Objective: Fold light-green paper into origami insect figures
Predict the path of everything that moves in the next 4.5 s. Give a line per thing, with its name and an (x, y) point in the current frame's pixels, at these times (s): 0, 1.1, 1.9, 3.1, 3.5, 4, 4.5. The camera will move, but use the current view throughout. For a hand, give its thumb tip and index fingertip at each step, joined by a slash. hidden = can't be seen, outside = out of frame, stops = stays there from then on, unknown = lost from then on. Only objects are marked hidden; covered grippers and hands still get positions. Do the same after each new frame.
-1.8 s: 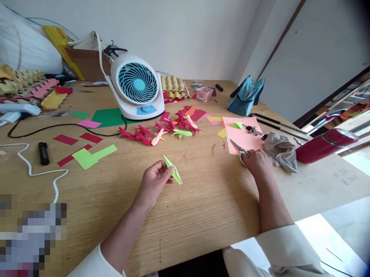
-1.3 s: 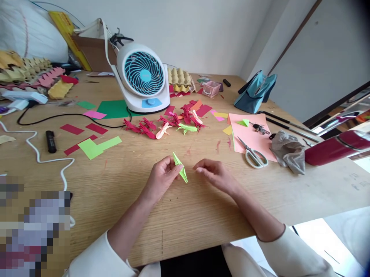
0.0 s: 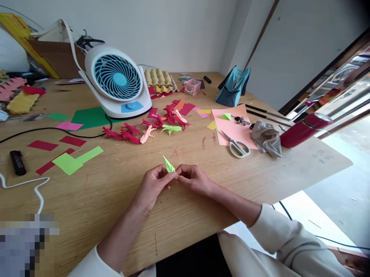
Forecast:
light-green folded paper figure: (170, 167) (170, 168) (170, 169) (178, 177) (179, 178) stops
left hand: (178, 173)/(173, 176) (177, 172)/(171, 177) (174, 169)/(171, 173) (176, 182)/(176, 181) (176, 181)/(176, 183) (177, 185)/(180, 185) (174, 192)/(182, 184)
right hand: (171, 179)/(176, 180) (171, 177)/(179, 182) (173, 183)/(182, 185) (181, 170)/(186, 173) (183, 173)/(188, 175) (189, 176)/(190, 178) (184, 179)/(190, 178)

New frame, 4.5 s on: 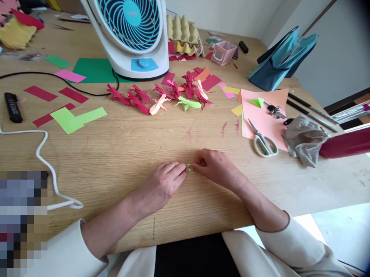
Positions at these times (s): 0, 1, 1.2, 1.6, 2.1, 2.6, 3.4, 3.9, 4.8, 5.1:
right hand: (193, 166)/(200, 166) (192, 168)/(198, 167) (192, 168)/(199, 167) (193, 166)/(198, 168) (195, 168)/(197, 170) (194, 170)/(194, 172) (195, 176)/(196, 180) (200, 182)/(194, 180) (208, 190)/(200, 184) (209, 185)/(202, 179)

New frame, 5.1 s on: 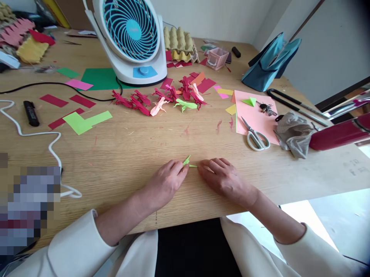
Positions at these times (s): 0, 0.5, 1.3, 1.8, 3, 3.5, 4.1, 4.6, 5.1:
light-green folded paper figure: (187, 162) (184, 167) (190, 172) (190, 168) stops
left hand: (182, 174)/(189, 166) (180, 171)/(187, 169) (180, 174)/(189, 172) (181, 173)/(190, 172) (184, 165)/(182, 167) (185, 164)/(183, 166) (184, 166)/(184, 168) stops
right hand: (205, 176)/(199, 171) (195, 176)/(188, 170) (194, 173)/(189, 172) (200, 179)/(189, 175) stops

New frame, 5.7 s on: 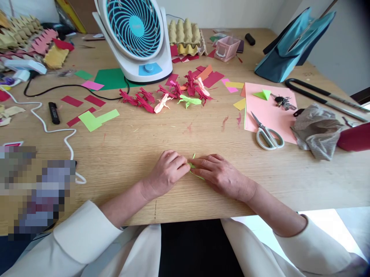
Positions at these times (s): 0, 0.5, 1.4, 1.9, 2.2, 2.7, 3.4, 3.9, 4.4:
light-green folded paper figure: (191, 165) (189, 165) (188, 165) (187, 165) (186, 166) (187, 165) (197, 161) (180, 145) (180, 145)
left hand: (187, 168)/(187, 169) (183, 170)/(189, 169) (180, 177)/(188, 171) (179, 177)/(187, 171) (175, 178)/(183, 172) (176, 170)/(180, 170) (193, 164)/(187, 166) (180, 141)/(175, 146) (181, 145)/(178, 143)
right hand: (201, 176)/(191, 172) (201, 176)/(191, 172) (199, 178)/(189, 171) (197, 178)/(190, 172) (198, 177)/(191, 172) (197, 178)/(190, 172) (199, 166)/(202, 164) (178, 149)/(185, 148) (181, 144)/(181, 150)

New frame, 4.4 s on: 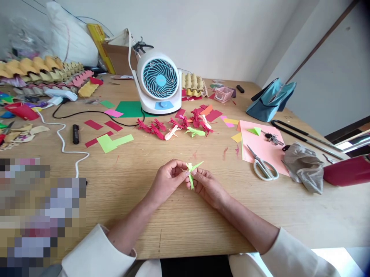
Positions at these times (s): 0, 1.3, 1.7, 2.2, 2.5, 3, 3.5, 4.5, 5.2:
light-green folded paper figure: (191, 172) (192, 178) (191, 171) (188, 173) (187, 172) (185, 172) (187, 174) (188, 175) (188, 183)
left hand: (193, 172)/(189, 170) (185, 176)/(189, 179) (189, 172)/(190, 167) (188, 172)/(185, 176) (190, 173)/(187, 175) (188, 170)/(182, 173) (189, 172)/(184, 176) (193, 173)/(187, 179) (194, 177)/(190, 181)
right hand: (192, 171)/(191, 176) (192, 176)/(193, 183) (192, 174)/(195, 180) (188, 180)/(189, 183) (188, 179)/(189, 183) (188, 180)/(189, 181) (186, 181)/(191, 183) (186, 182)/(192, 185) (196, 173)/(194, 172)

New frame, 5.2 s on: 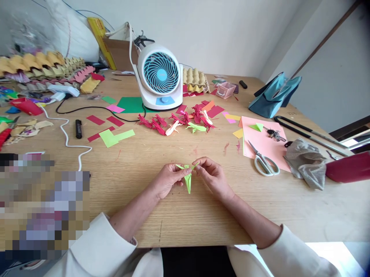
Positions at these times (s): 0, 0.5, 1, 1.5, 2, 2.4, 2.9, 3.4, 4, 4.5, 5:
light-green folded paper figure: (188, 176) (188, 177) (189, 174) (188, 172) (190, 172) (195, 169) (194, 171) (187, 174) stops
left hand: (194, 170)/(190, 175) (193, 170)/(188, 176) (195, 172)/(190, 175) (193, 171)/(191, 176) (194, 172)/(195, 173) (190, 171)/(196, 168) (190, 173)/(196, 171) (192, 173)/(194, 175) stops
right hand: (196, 166)/(194, 166) (195, 167)/(193, 167) (194, 168)/(195, 168) (196, 172)/(194, 174) (199, 171)/(193, 173) (197, 169)/(197, 172) (196, 168)/(198, 175) (194, 171)/(196, 176) (195, 174)/(196, 177) stops

